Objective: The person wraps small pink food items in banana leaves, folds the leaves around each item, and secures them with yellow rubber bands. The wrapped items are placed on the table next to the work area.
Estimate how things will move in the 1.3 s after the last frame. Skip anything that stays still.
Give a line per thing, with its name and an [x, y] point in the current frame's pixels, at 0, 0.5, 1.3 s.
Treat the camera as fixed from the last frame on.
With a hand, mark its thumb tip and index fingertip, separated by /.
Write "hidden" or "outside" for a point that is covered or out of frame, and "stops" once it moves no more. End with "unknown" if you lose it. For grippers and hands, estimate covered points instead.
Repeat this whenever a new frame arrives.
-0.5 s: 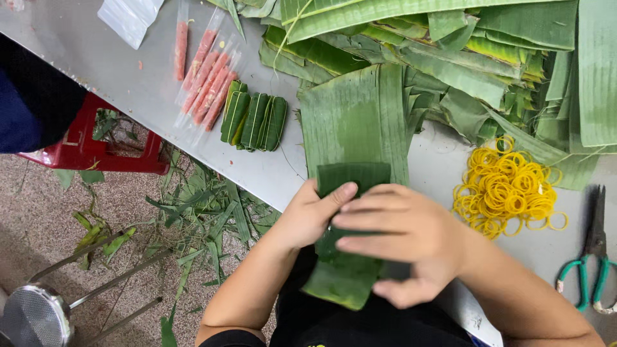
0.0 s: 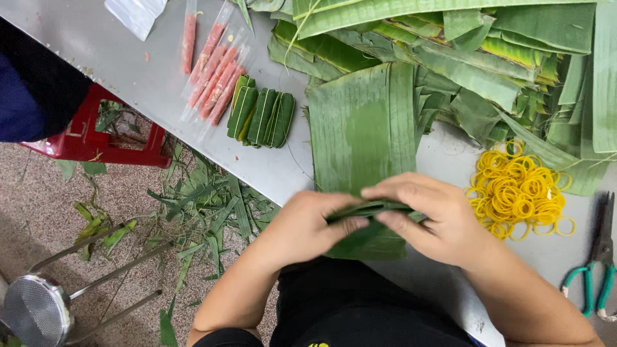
small stack of cut banana leaf pieces: [371, 209] [367, 168] [370, 165]
left hand: [360, 224]/[355, 206] [324, 177]/[315, 144] [230, 167]/[210, 161]
right hand: [393, 217]/[387, 193] [372, 203]/[357, 188] [367, 207]/[351, 190]

